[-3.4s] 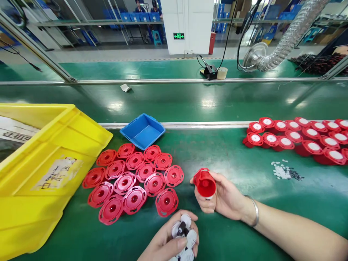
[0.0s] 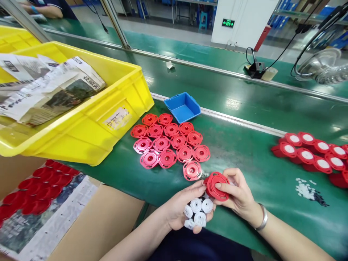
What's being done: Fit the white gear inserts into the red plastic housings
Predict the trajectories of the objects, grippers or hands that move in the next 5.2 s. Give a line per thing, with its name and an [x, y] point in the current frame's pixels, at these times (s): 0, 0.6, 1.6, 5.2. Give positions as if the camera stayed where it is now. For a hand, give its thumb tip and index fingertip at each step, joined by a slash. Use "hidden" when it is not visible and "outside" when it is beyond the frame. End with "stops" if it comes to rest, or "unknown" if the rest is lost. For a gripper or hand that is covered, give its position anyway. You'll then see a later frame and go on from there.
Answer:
bunch of white gears: [197, 213] [199, 209] [202, 204] hidden
red plastic housing: [217, 186] [217, 183] [242, 155] [232, 162]
white gear insert: hidden hidden [243, 166] [237, 174]
right hand: [216, 199]/[214, 184] [219, 195]/[216, 180] [245, 151]/[238, 156] [236, 157]/[234, 172]

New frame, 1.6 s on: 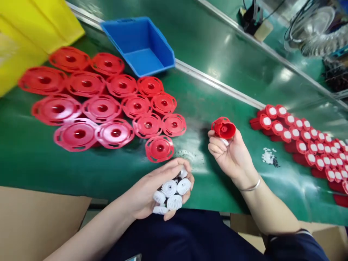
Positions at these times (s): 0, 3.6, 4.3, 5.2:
bunch of white gears: [172, 193] hidden [184, 177] [175, 195]
red plastic housing: [224, 129] [211, 139] [209, 139] [199, 132]
white gear insert: [225, 142] [219, 152] [217, 152] [240, 134]
right hand: [228, 124]/[221, 130] [219, 131]/[215, 149] [216, 132]/[210, 146] [226, 141]/[226, 126]

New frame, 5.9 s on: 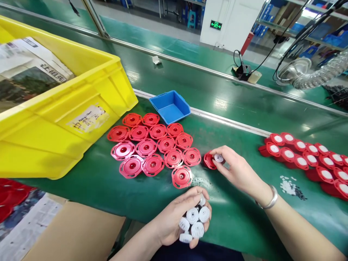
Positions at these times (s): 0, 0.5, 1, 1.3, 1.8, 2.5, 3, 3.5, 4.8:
white gear insert: [219, 157] [215, 157] [217, 158] [217, 157] [219, 158] [219, 157] [224, 156] [218, 158] [234, 153]
left hand: [202, 194]/[206, 200] [201, 193]/[207, 199] [201, 194]/[207, 199] [201, 195]/[207, 199] [200, 194]/[206, 199] [201, 195]/[207, 199] [201, 195]/[207, 200] [202, 194]/[208, 200] [202, 207]/[212, 196]
right hand: [215, 160]/[211, 157] [213, 161]/[208, 155] [217, 162]/[211, 156] [215, 160]/[211, 154] [215, 160]/[215, 155] [216, 160]/[217, 156] [219, 160]/[220, 153] [216, 160]/[216, 154] [208, 213]/[199, 204]

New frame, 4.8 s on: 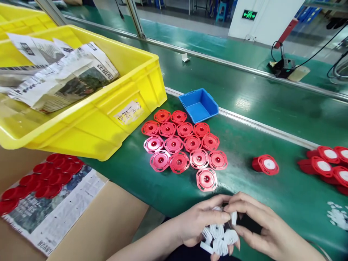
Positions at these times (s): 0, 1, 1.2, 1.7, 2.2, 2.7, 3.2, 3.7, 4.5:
bunch of white gears: [219, 233] [219, 230] [219, 229] [219, 228] [220, 227] [216, 219] [218, 225] [221, 231] [221, 227]
red plastic housing: [217, 159] [216, 160] [216, 159] [216, 160] [216, 161] [217, 162] [223, 172] [226, 171] [226, 169]
white gear insert: [234, 217] [222, 158] [222, 156] [221, 157] [221, 159] [222, 162] [232, 172] [236, 172] [231, 170]
left hand: [230, 217]/[239, 207] [230, 212]/[237, 215] [229, 211]/[236, 215] [230, 211]/[237, 215] [231, 212]/[238, 216] [230, 216]/[242, 216] [230, 215]/[240, 217] [231, 209]/[239, 212] [231, 209]/[237, 213]
right hand: [236, 226]/[227, 214] [222, 161]/[216, 156] [222, 160]/[216, 155] [220, 162]/[216, 156] [220, 165]/[215, 158] [221, 169]/[217, 161] [234, 179]/[228, 170] [233, 175]/[229, 168] [229, 178]/[226, 166]

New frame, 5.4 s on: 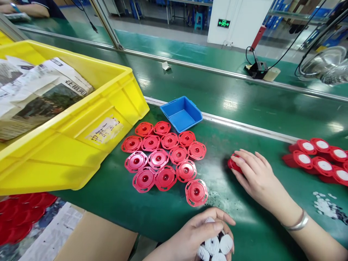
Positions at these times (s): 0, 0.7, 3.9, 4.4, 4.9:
bunch of white gears: [214, 245] [214, 245] hidden hidden [239, 250]
red plastic housing: [235, 164] [247, 161] stops
red plastic housing: [197, 150] [205, 159] [236, 193] stops
right hand: [236, 170]/[231, 160] [205, 169]/[203, 158] [236, 233]/[224, 224] [241, 247]/[235, 237] [269, 247]/[256, 232]

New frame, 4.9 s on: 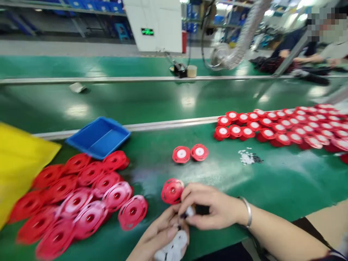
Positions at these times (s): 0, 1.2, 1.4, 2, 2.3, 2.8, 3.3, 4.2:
bunch of white gears: [173, 246] [159, 254] [160, 254] [159, 260] outside [162, 258] outside outside
red plastic housing: [199, 152] [199, 152] [199, 152] [199, 152] [197, 153] [211, 148] [194, 160] [194, 160]
red plastic housing: [181, 154] [181, 154] [181, 154] [181, 154] [179, 154] [191, 141] [184, 148] [184, 148]
red plastic housing: [173, 191] [167, 196] [166, 197] [166, 194] [167, 172] [185, 154] [177, 158] [177, 158]
white gear insert: [200, 152] [200, 152] [200, 152] [200, 152] [197, 152] [196, 155] [195, 158] [195, 158]
white gear insert: [182, 154] [182, 154] [182, 154] [182, 154] [179, 154] [181, 151] [184, 147] [184, 147]
white gear insert: [190, 211] [158, 195] [155, 199] [161, 179] [163, 172] [171, 164] [179, 156] [179, 156]
left hand: [177, 229]/[188, 209] [167, 238]/[178, 225] [167, 236]/[178, 224] [167, 239]/[176, 235] [170, 240]/[180, 235] [172, 240]/[181, 233] [159, 252]/[168, 234] outside/[137, 256]
right hand: [189, 227]/[179, 220] [172, 196]/[159, 191] [171, 198]/[159, 193] [172, 204]/[158, 198] [173, 182]/[160, 173] [188, 162]/[181, 149] outside/[148, 259] [147, 224]/[133, 230]

